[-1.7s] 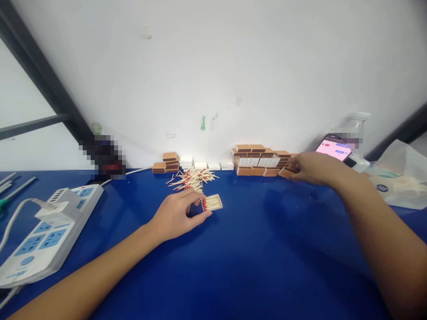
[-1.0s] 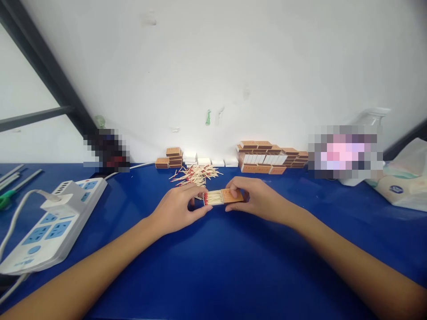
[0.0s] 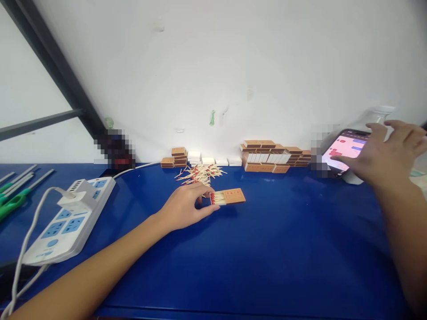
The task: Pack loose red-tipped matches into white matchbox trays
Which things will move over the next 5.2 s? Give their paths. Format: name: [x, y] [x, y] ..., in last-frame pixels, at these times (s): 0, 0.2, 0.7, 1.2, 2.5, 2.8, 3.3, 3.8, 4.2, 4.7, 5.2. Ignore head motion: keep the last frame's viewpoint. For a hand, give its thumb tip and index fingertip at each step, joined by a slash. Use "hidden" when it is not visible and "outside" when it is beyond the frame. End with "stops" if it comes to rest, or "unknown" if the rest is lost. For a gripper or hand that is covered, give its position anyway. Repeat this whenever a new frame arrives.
brown matchbox sleeve: [234, 196] [233, 195] [233, 187] [223, 201] [167, 158] stops
white matchbox tray: [235, 162] [235, 162] [235, 162] [235, 162] [235, 162] [235, 162] [235, 162] [235, 162] [235, 162] [232, 162] [217, 210]
left hand: [218, 208]/[216, 196] [217, 208]/[215, 196] [219, 205]/[215, 189] [225, 217]/[222, 197] [163, 162]/[162, 158] [163, 163]/[161, 156] [166, 161]/[163, 154] [170, 162]/[168, 163] [201, 187]/[191, 194] [212, 205]/[197, 211] [221, 222]/[214, 209]
right hand: [336, 148]/[370, 124] [355, 147]/[381, 131] [256, 160]/[248, 157] [229, 195]/[217, 177] [231, 187]/[232, 199] [232, 185]/[236, 198] [230, 189]/[232, 196] [231, 193]/[231, 193] [238, 179]/[237, 181] [239, 162]/[237, 162] [220, 204]/[222, 208]

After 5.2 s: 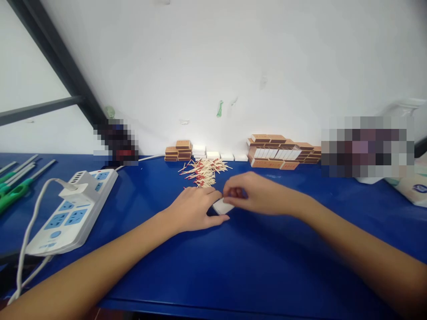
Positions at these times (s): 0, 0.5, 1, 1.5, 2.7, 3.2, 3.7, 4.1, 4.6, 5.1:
bunch of red-tipped matches: hidden [216, 165] [219, 164] [220, 163] [236, 183] [236, 191] stops
left hand: [227, 218]/[219, 205] [223, 215]/[225, 204] [223, 213]/[225, 203] [222, 212]/[226, 202] [224, 210]/[224, 199] [224, 210]/[225, 199] [224, 209]/[226, 199] [226, 211]/[227, 200] [224, 206]/[225, 196] [227, 210]/[226, 199]
right hand: [226, 200]/[228, 204] [221, 167]/[219, 164] [219, 167]/[223, 166] [225, 166]/[226, 166] [238, 187]/[238, 187] [247, 186]/[241, 185] [243, 187]/[242, 190] [241, 187]/[228, 179] [233, 188]/[230, 190] [240, 185]/[239, 188]

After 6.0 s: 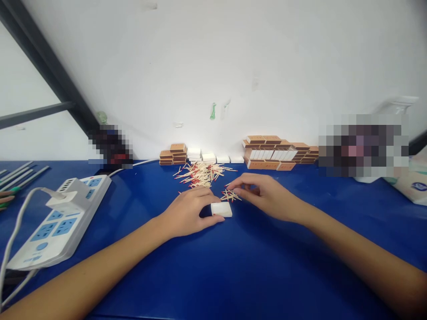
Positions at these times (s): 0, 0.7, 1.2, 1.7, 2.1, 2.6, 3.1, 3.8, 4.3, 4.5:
bunch of red-tipped matches: [230, 196] [228, 195] [229, 195] [223, 205] [223, 209] [224, 215] [224, 215] [224, 214] [219, 206] [218, 205]
left hand: [223, 219]/[224, 206] [223, 220]/[223, 206] [223, 220]/[223, 207] [223, 217]/[223, 190] [223, 221]/[225, 197] [226, 229]/[227, 211] [225, 227]/[225, 212] [224, 224]/[226, 210] [221, 214]/[219, 202] [221, 214]/[219, 198]
right hand: [234, 189]/[228, 190] [235, 195]/[236, 194] [237, 193]/[240, 197] [228, 204]/[229, 209] [231, 203]/[231, 207] [239, 194]/[233, 195] [234, 196]/[233, 199] [232, 201]/[233, 204] [238, 191]/[238, 195] [233, 196]/[233, 199]

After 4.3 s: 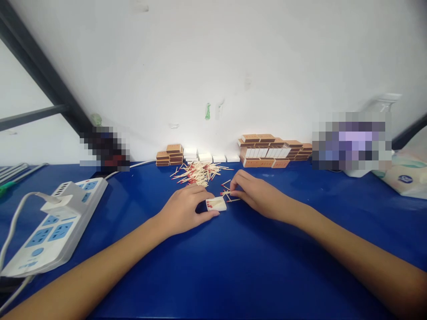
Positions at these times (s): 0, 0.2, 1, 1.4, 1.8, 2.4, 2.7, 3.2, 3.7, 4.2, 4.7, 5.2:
left hand: [218, 213]/[216, 200] [218, 212]/[215, 197] [220, 218]/[220, 204] [220, 218]/[220, 204] [220, 217]/[220, 202] [220, 218]/[220, 203] [220, 218]/[220, 197] [219, 217]/[220, 197] [220, 217]/[221, 196] [220, 217]/[222, 196] [218, 213]/[220, 192] [220, 217]/[224, 186]
right hand: [234, 189]/[234, 193] [229, 195]/[229, 197] [225, 204]/[225, 209] [223, 204]/[227, 209] [235, 197]/[238, 200] [221, 209]/[222, 213] [225, 203]/[221, 208] [224, 203]/[221, 207] [226, 194]/[237, 197] [226, 192]/[235, 196] [237, 185]/[238, 190] [221, 205]/[223, 208]

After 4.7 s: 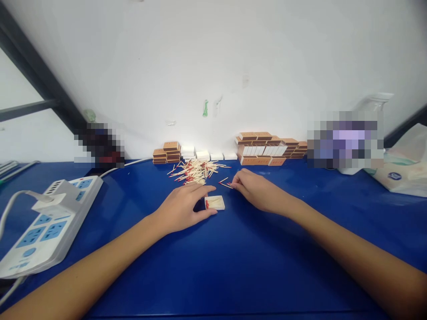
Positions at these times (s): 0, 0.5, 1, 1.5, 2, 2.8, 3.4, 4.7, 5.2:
small pinch of red-tipped matches: hidden hidden hidden hidden hidden [212, 170] [220, 178] [224, 174] [214, 183]
left hand: [215, 211]/[217, 189] [217, 214]/[221, 184] [217, 214]/[220, 182] [217, 213]/[220, 181] [216, 212]/[218, 180] [220, 221]/[219, 199] [213, 210]/[214, 178] [217, 213]/[218, 182] [212, 204]/[209, 176]
right hand: [234, 182]/[235, 188] [218, 202]/[220, 205] [228, 186]/[231, 186] [228, 180]/[230, 183] [220, 199]/[221, 203] [214, 173]/[216, 172] [223, 178]/[225, 182] [226, 174]/[224, 175] [212, 181]/[214, 183]

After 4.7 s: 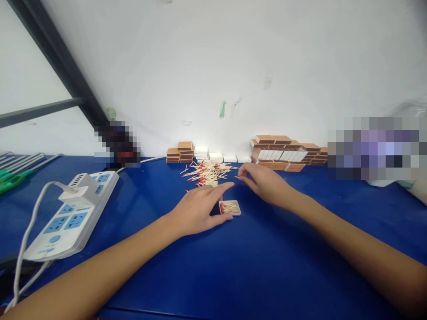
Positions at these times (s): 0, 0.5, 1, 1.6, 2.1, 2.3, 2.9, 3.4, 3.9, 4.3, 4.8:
white matchbox tray: [230, 208] [224, 198] [224, 202] [228, 206] stops
bunch of red-tipped matches: [230, 208] [224, 198] [222, 202] [227, 206] stops
small pinch of red-tipped matches: [239, 177] [229, 185] [223, 200] hidden hidden hidden hidden hidden hidden hidden hidden
small pinch of red-tipped matches: hidden hidden hidden hidden [228, 180] [235, 184] [237, 188] [241, 186] [238, 186] [236, 188] [230, 198]
left hand: [231, 217]/[234, 185] [226, 207]/[225, 178] [227, 210]/[226, 183] [229, 215]/[231, 188] [231, 217]/[232, 191] [230, 215]/[231, 187] [229, 215]/[231, 186] [230, 214]/[231, 188] [230, 214]/[232, 188] [229, 214]/[231, 187] [229, 214]/[230, 184]
right hand: [241, 177]/[239, 177] [229, 184]/[230, 186] [227, 201]/[229, 204] [230, 184]/[231, 187] [230, 178]/[233, 181] [240, 182]/[242, 186] [241, 188]/[245, 191] [242, 178]/[241, 179] [239, 187]/[238, 180] [241, 187]/[243, 190] [236, 195]/[237, 201]

